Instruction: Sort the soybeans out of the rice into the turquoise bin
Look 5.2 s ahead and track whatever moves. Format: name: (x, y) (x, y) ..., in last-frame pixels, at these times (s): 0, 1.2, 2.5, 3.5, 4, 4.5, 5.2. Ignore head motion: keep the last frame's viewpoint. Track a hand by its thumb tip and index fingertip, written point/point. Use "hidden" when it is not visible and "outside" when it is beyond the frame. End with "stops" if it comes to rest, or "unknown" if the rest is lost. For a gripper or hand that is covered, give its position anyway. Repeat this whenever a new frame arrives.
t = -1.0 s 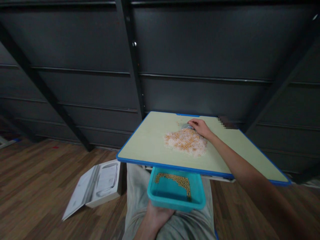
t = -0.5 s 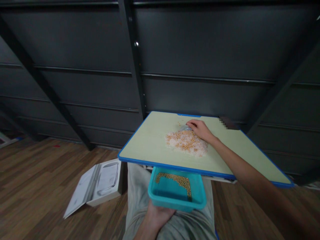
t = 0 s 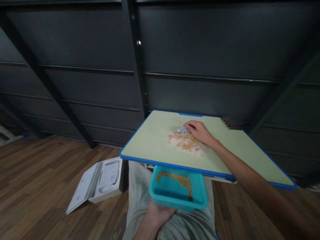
clear plastic protractor: (183, 131) (178, 139) (176, 143) (173, 150) (172, 157) (173, 149) (176, 140)
right hand: (185, 126)/(183, 129) (178, 133)/(176, 137) (175, 140)/(171, 140) (171, 146)/(167, 147) (168, 156)/(166, 154) (172, 146)/(169, 146) (177, 138)/(175, 138)

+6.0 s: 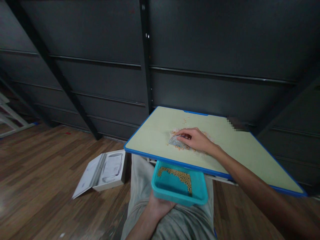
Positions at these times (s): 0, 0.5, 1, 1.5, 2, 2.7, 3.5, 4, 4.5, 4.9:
clear plastic protractor: (178, 141) (176, 145) (177, 149) (177, 151) (177, 155) (177, 150) (182, 134) (181, 137) (178, 142) (175, 147)
left hand: (169, 175)/(178, 173) (169, 174)/(177, 173) (168, 174)/(177, 169) (170, 176)/(178, 171) (172, 174)/(179, 165) (171, 174)/(179, 168) (170, 177)/(177, 174) stops
right hand: (177, 139)/(173, 138) (175, 141)/(172, 141) (174, 145)/(172, 144) (173, 148)/(171, 148) (173, 154)/(172, 152) (174, 149)/(172, 147) (184, 132)/(180, 133) (181, 135)/(177, 135) (177, 140)/(173, 139) (175, 144)/(172, 143)

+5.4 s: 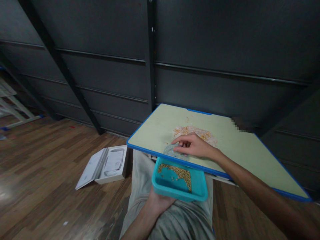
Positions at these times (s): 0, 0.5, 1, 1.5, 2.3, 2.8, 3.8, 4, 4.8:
turquoise plastic bin: (179, 180) (177, 178) (170, 174) (177, 180) stops
clear plastic protractor: (175, 151) (176, 143) (174, 151) (180, 141) (188, 131) (189, 128) (184, 137) (182, 139) (178, 145)
left hand: (172, 170)/(178, 166) (166, 170)/(177, 167) (162, 166)/(171, 160) (168, 170)/(177, 171) (168, 172)/(177, 168) (171, 175)/(177, 170) (172, 173)/(178, 169) (171, 172)/(178, 171) (168, 170)/(178, 170)
right hand: (172, 151)/(170, 148) (178, 142)/(175, 140) (171, 150)/(168, 146) (179, 139)/(177, 137) (187, 130)/(187, 130) (191, 128)/(189, 127) (183, 134)/(181, 134) (182, 136)/(179, 136) (178, 142)/(175, 141)

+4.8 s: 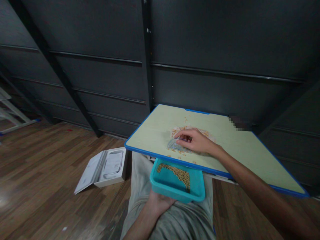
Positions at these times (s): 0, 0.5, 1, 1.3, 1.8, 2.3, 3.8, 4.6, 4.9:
clear plastic protractor: (177, 145) (176, 150) (176, 151) (178, 140) (183, 134) (180, 137) (178, 142) stops
right hand: (176, 142)/(173, 142) (173, 148)/(172, 147) (173, 149)/(171, 148) (179, 138)/(176, 137) (183, 132)/(180, 132) (180, 134)/(177, 134) (177, 139)/(174, 139) stops

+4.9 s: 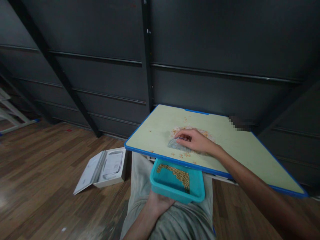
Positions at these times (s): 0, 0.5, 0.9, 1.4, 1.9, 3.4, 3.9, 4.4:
clear plastic protractor: (178, 145) (178, 149) (179, 150) (183, 155) (182, 146) (181, 141) (179, 143) (179, 148)
right hand: (177, 141)/(174, 141) (175, 146)/(173, 145) (176, 147)/(176, 147) (178, 155)/(181, 151) (180, 144)/(180, 144) (180, 138)/(177, 138) (178, 141)/(176, 141) (176, 144)/(175, 144)

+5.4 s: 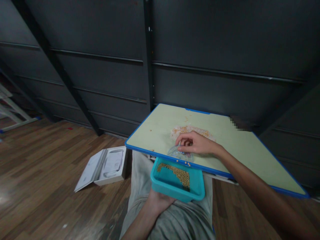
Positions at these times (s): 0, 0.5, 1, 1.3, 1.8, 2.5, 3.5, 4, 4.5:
clear plastic protractor: (180, 153) (181, 141) (184, 134) (183, 137) (181, 140) (180, 140) (178, 146) (177, 148) (177, 151)
right hand: (176, 152)/(177, 149) (181, 140)/(178, 140) (184, 132)/(183, 132) (183, 134)/(180, 134) (180, 137)/(176, 137) (180, 137)/(177, 137) (176, 143)/(174, 142) (175, 145)/(173, 144) (174, 148)/(173, 146)

